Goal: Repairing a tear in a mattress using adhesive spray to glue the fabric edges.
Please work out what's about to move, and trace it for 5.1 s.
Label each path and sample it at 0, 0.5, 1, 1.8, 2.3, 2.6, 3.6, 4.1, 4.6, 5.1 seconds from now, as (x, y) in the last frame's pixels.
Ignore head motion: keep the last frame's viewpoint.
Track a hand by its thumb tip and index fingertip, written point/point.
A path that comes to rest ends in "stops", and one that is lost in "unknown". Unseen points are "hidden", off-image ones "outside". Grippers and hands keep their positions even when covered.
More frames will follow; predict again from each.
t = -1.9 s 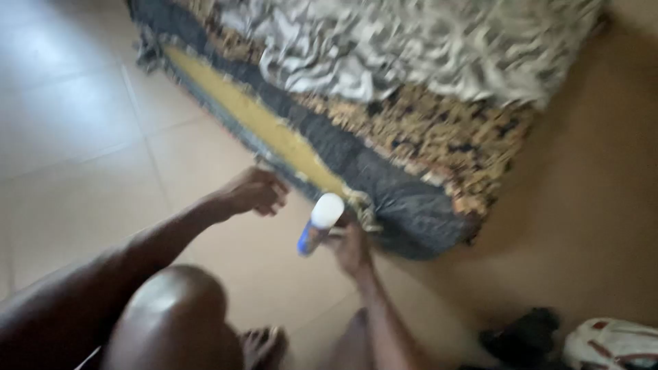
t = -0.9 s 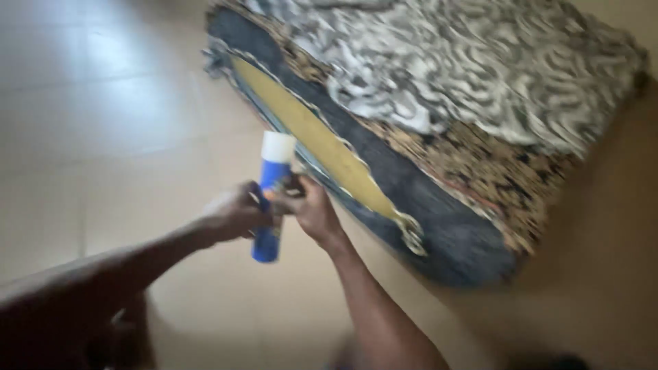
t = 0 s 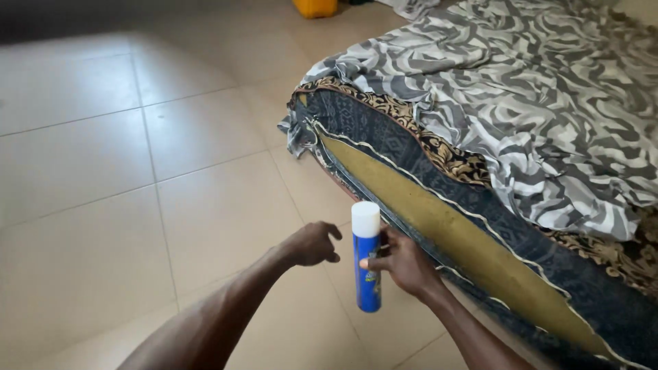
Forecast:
blue spray can with white cap: (367, 257) (355, 218) (309, 182) (242, 146) (244, 147) (245, 147) (250, 144) stops
torn dark blue patterned mattress cover: (442, 185) (442, 185) (442, 185) (442, 185) (442, 185) (442, 185) (421, 159) (416, 167) stops
left hand: (336, 260)/(337, 239) (362, 240)/(360, 215) (317, 209)/(305, 191) (248, 164)/(242, 144) (247, 167)/(242, 146) (250, 166)/(244, 150) (290, 196)/(290, 190) (310, 158)/(312, 159) (301, 131)/(306, 134) (300, 135)/(302, 135)
right hand: (363, 266)/(364, 240) (387, 234)/(389, 217) (356, 205)/(358, 199) (296, 193)/(298, 194) (295, 182)/(297, 185) (303, 166)/(306, 167) (330, 138)/(324, 141) (327, 148)/(323, 153) (333, 156)/(332, 162) (372, 142)/(359, 155)

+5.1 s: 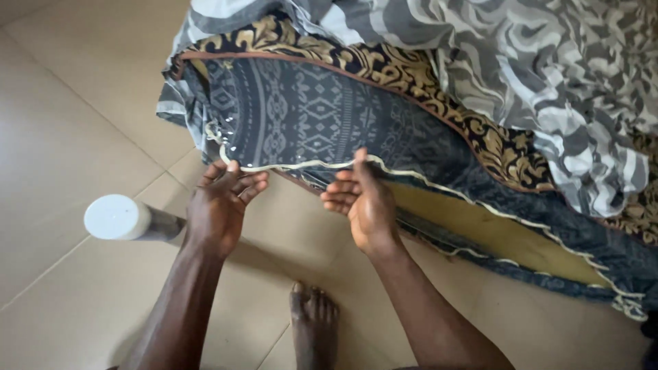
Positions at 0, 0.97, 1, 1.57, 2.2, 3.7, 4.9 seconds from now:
torn dark blue patterned mattress cover: (386, 128) (406, 150) (405, 150) (401, 148) (400, 153) (401, 162) (377, 135)
left hand: (233, 165)/(237, 163) (283, 179)/(290, 169) (291, 182)/(300, 174) (327, 182)/(332, 188) (310, 182)/(319, 181) (300, 188)/(309, 189) (216, 244)/(224, 238)
right hand: (365, 158)/(342, 177) (358, 191)/(351, 198) (357, 191)/(350, 198) (353, 194)/(344, 199) (408, 191)/(397, 199) (433, 216)/(423, 218) (287, 194)/(291, 189)

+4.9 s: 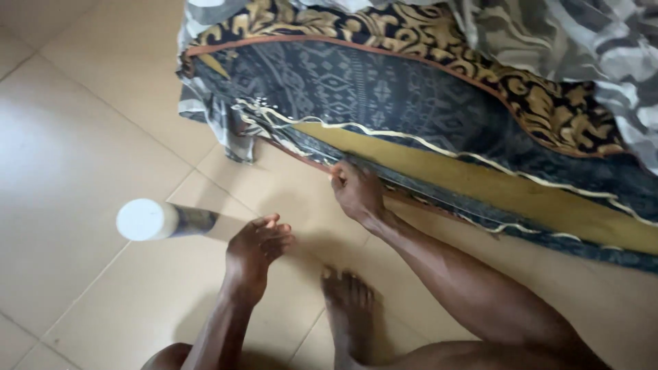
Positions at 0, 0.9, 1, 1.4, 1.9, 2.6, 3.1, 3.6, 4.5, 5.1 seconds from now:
torn dark blue patterned mattress cover: (427, 108) (400, 103) (408, 103) (400, 92) (412, 97) (398, 96) (396, 91) (390, 94) (389, 87) (384, 85)
left hand: (266, 224)/(274, 219) (262, 215)/(270, 209) (257, 213)/(267, 208) (264, 208)/(271, 201) (293, 180)/(296, 164) (286, 177)/(289, 176) (280, 180)/(287, 178) (288, 182)/(288, 181) (290, 192)/(285, 186) (287, 189)/(284, 184)
right hand: (332, 177)/(336, 171) (290, 150)/(292, 139) (294, 149)/(299, 143) (305, 163)/(312, 159) (314, 161)/(312, 161) (310, 162)/(307, 162) (305, 158)/(304, 158) (293, 156)/(298, 150) (279, 158)/(282, 157) (281, 160)/(285, 157)

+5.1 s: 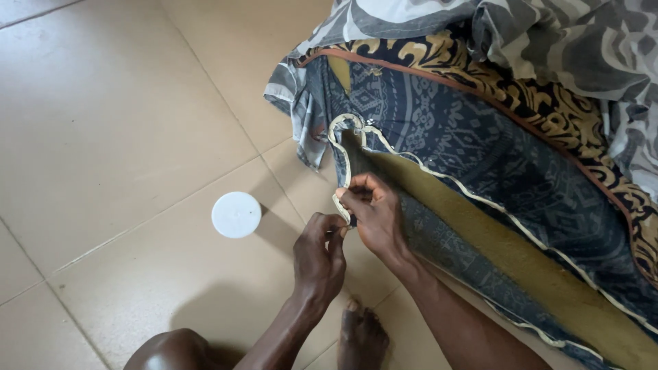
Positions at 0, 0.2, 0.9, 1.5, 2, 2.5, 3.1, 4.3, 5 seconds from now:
torn dark blue patterned mattress cover: (488, 164) (481, 164) (474, 162) (496, 169) (485, 171) (467, 164) (449, 169) (447, 164) (498, 166)
left hand: (342, 229)/(341, 222) (342, 228)/(339, 221) (333, 225)/(335, 216) (319, 209)/(319, 207) (317, 210)/(318, 210) (310, 206)/(310, 206) (320, 190)/(330, 197) (311, 178)/(322, 180) (313, 185)/(325, 187)
right hand: (340, 193)/(344, 190) (340, 195)/(343, 192) (337, 212)/(339, 211) (344, 216)/(344, 206) (386, 166)/(370, 166) (380, 193)/(367, 190) (368, 209)/(357, 203) (378, 207)/(369, 198) (377, 207)/(370, 201)

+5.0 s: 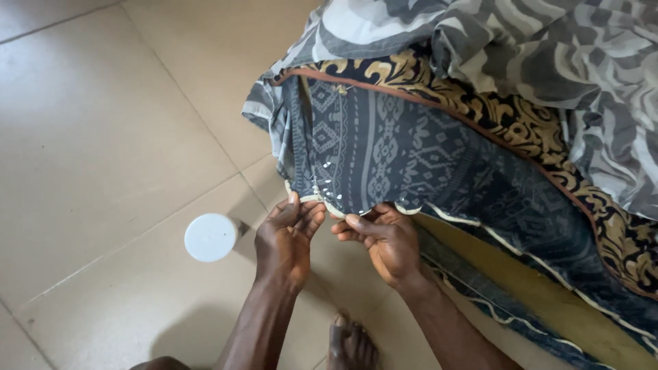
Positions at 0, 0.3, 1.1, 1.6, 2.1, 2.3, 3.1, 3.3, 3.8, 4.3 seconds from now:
torn dark blue patterned mattress cover: (452, 170) (460, 172) (308, 272) stops
grey and white swirl-patterned bedsheet: (545, 72) (545, 72) (507, 18) (540, 17) (559, 16) (519, 40) stops
black and gold floral cover: (499, 118) (499, 118) (499, 118) (499, 118) (499, 118) (499, 118) (311, 124) (308, 124) (423, 64) (443, 54)
left hand: (290, 196)/(302, 198) (306, 199)/(315, 203) (312, 279)/(320, 279) (312, 287)/(333, 300) (322, 280)/(339, 290) (324, 287)/(337, 293) (333, 300)/(336, 297) (332, 299)/(334, 296) (336, 300)/(337, 297) (339, 297)/(340, 296)
right hand: (354, 215)/(347, 210) (367, 216)/(362, 211) (339, 110)/(340, 96) outside outside (324, 149)/(327, 105) (361, 187)/(343, 77) (364, 185)/(355, 103) (477, 26)/(474, 23) (499, 62)/(517, 36)

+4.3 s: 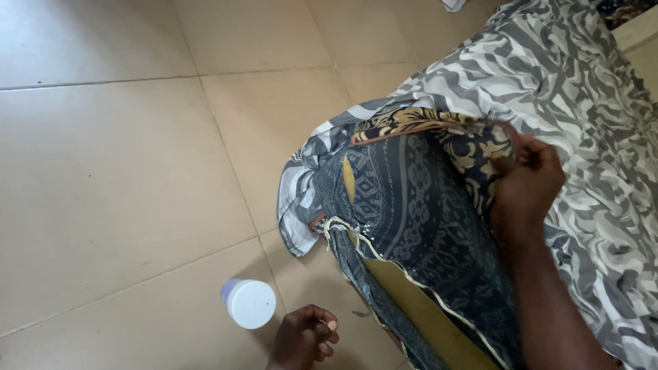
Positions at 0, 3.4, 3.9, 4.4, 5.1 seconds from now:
torn dark blue patterned mattress cover: (452, 257) (414, 245) (416, 247) (438, 229) (438, 229)
black and gold floral cover: (468, 142) (418, 110) stops
right hand: (501, 157)/(515, 143) (335, 187)/(331, 172) (335, 186)/(333, 174) (331, 189)/(329, 166) (346, 208)/(343, 197)

